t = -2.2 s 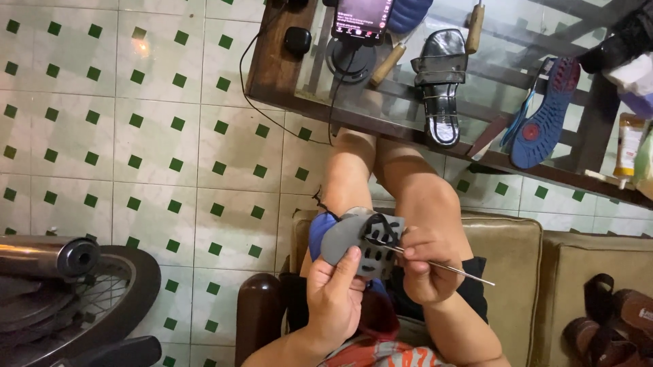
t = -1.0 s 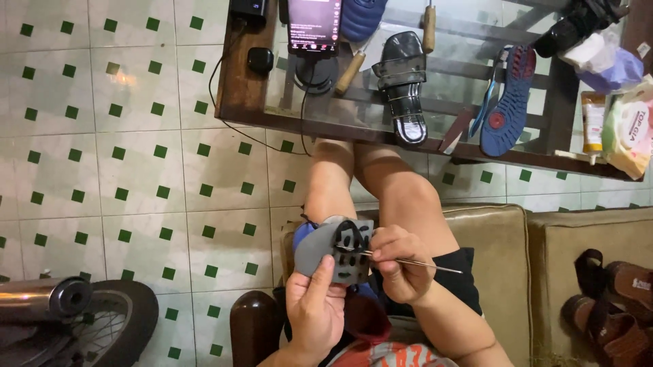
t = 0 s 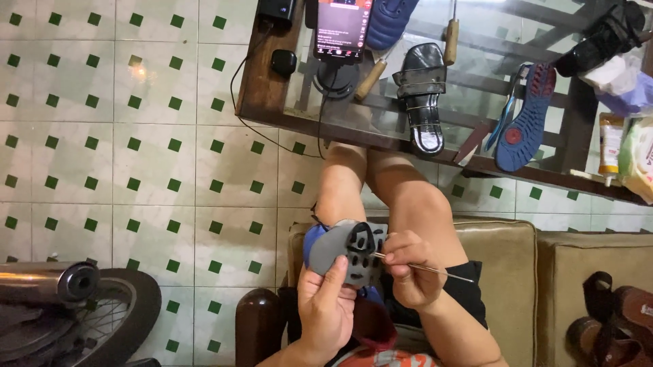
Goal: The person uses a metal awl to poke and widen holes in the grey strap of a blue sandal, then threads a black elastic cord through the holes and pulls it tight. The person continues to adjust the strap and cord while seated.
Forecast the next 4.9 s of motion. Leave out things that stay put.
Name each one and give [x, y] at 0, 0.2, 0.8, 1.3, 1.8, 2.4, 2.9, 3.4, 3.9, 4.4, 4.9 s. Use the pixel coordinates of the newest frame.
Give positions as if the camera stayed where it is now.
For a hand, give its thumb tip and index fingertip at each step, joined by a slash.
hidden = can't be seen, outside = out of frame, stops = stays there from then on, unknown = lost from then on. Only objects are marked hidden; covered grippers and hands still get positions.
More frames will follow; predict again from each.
left hand: [342, 259]/[341, 254] [342, 260]/[345, 255] [343, 258]/[346, 248] [343, 258]/[346, 262] [342, 259]/[341, 269] [343, 260]/[347, 263] [343, 259]/[343, 272] [343, 259]/[344, 264] [345, 260]/[342, 278] [345, 260]/[345, 258] [343, 259]/[341, 274]

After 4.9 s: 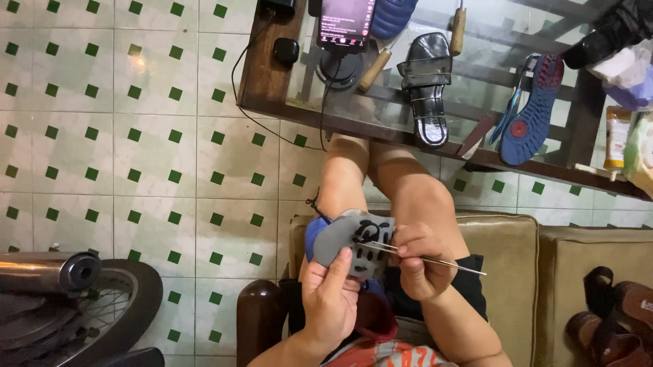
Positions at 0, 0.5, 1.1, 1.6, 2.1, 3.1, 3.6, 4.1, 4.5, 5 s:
grey perforated shoe piece: [354, 244] [353, 244] [353, 244] [354, 244] [354, 243] [355, 243] [355, 244] [354, 245] [355, 245] [341, 243]
long metal tweezers: [422, 258] [422, 255] [417, 256] [419, 256] [422, 256] [421, 255] [425, 255] [424, 258] [418, 262] [413, 273]
black cord: [367, 232] [367, 235] [366, 237] [366, 236] [366, 237] [367, 236] [368, 237] [366, 237] [365, 238] [346, 236]
left hand: [346, 251]/[344, 266] [348, 252]/[348, 247] [347, 252]/[347, 254] [347, 251]/[350, 248] [348, 248]/[349, 255] [348, 251]/[350, 258] [348, 252]/[351, 251] [348, 252]/[349, 257] [348, 254]/[355, 251] [330, 265]/[335, 277]
right hand: [413, 261]/[403, 254] [411, 258]/[401, 250] [402, 259]/[396, 250] [408, 258]/[401, 251] [412, 260]/[402, 252] [408, 258]/[401, 250] [414, 256]/[404, 250] [413, 258]/[403, 252] [404, 263]/[397, 255] [405, 272]/[397, 262]

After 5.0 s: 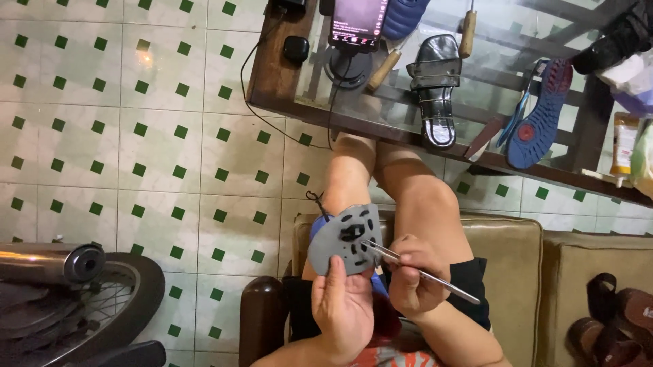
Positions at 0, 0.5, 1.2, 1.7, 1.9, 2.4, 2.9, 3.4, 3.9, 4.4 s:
long metal tweezers: [419, 272] [413, 273] [411, 272] [406, 273] [410, 270] [408, 272] [411, 270] [407, 276] [412, 271] [417, 272]
left hand: [334, 262]/[340, 275] [340, 264]/[344, 286] [341, 262]/[351, 269] [340, 261]/[347, 258] [338, 261]/[348, 259] [337, 260]/[347, 267] [340, 261]/[347, 273] [342, 261]/[347, 286] [341, 260]/[350, 269] [340, 260]/[342, 288]
right hand: [412, 271]/[403, 261] [403, 271]/[396, 262] [399, 270]/[394, 260] [390, 272]/[385, 262] [399, 270]/[392, 259] [395, 271]/[390, 262] [398, 268]/[395, 259] [384, 271]/[382, 260] [397, 268]/[392, 259] [405, 269]/[400, 260]

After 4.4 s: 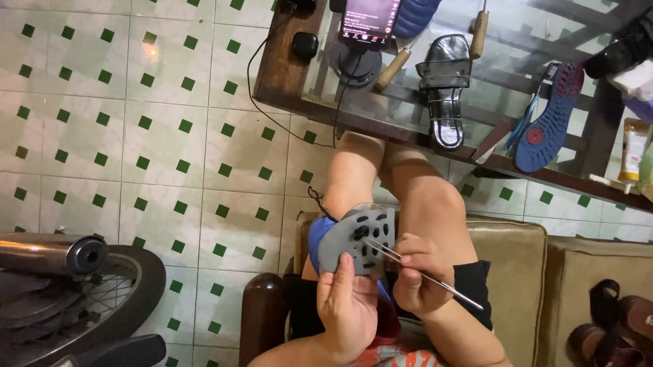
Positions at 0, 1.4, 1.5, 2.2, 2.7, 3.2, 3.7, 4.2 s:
long metal tweezers: [422, 274] [423, 271] [451, 274] [431, 262] [430, 263] [433, 258] stops
black cord: [360, 233] [362, 237] [356, 232] [370, 231] [372, 234] stops
left hand: [343, 260]/[344, 288] [343, 257]/[350, 268] [338, 249]/[344, 245] [345, 237]/[351, 235] [347, 244]/[356, 244] [348, 246]/[358, 239] [350, 245]/[360, 236] [349, 245]/[363, 234]
right hand: [410, 271]/[405, 262] [407, 268]/[398, 260] [438, 272]/[425, 262] [415, 260]/[407, 250] [409, 262]/[401, 251] [417, 257]/[410, 251] stops

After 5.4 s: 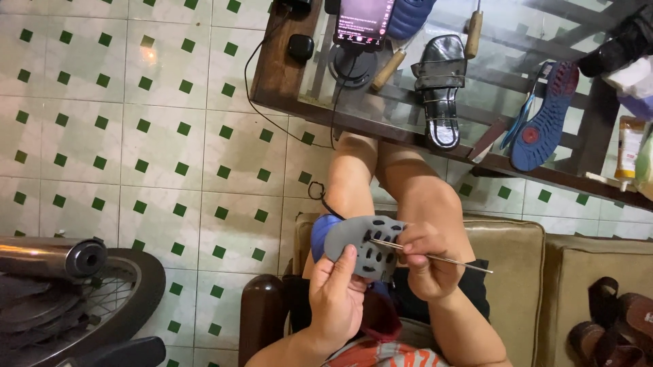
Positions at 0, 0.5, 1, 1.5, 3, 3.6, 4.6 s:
long metal tweezers: [430, 256] [435, 252] [440, 252] [431, 255] [428, 259] [431, 262] [448, 266]
black cord: [371, 240] [372, 238] [372, 238] [321, 197] [321, 197] [321, 197] hidden
left hand: [349, 249]/[360, 242] [351, 249]/[359, 248] [349, 250]/[362, 239] [350, 253]/[359, 253] [348, 251]/[359, 239] [345, 251]/[357, 238] [357, 256]/[366, 265]
right hand: [415, 258]/[408, 251] [422, 251]/[415, 248] [428, 249]/[421, 246] [416, 256]/[409, 250] [416, 263]/[410, 255] [418, 266]/[412, 255] [439, 268]/[425, 261]

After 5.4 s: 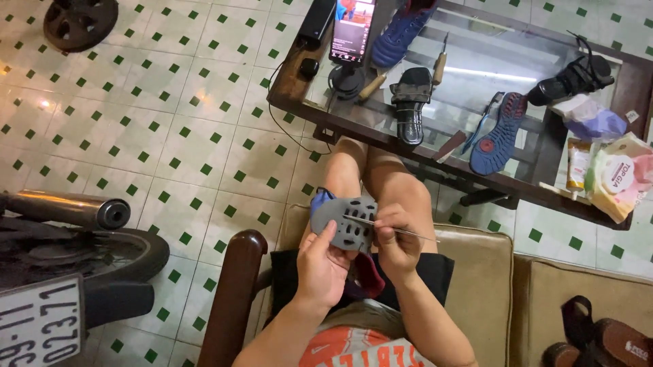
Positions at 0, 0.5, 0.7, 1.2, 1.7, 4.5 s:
grey perforated shoe piece: [344, 222] [338, 229] [337, 235] [356, 245] [384, 224] [381, 240]
long metal tweezers: [391, 228] [442, 213] [399, 218] [392, 217] [416, 196] [411, 202]
black cord: [323, 194] [313, 201] [314, 205] [310, 216] [230, 240] [236, 291]
grey perforated shoe piece: hidden [339, 272] [339, 272] [327, 271] [337, 252] [343, 273]
left hand: [332, 222]/[337, 208] [327, 228]/[327, 250] [335, 236]/[316, 271] [285, 231]/[295, 199] [152, 249]/[129, 235] [176, 306]/[163, 283]
right hand: [387, 230]/[377, 227] [445, 206]/[424, 222] [388, 213]/[371, 202] [380, 230]/[378, 230] [404, 212]/[399, 209] [398, 219]/[394, 221]

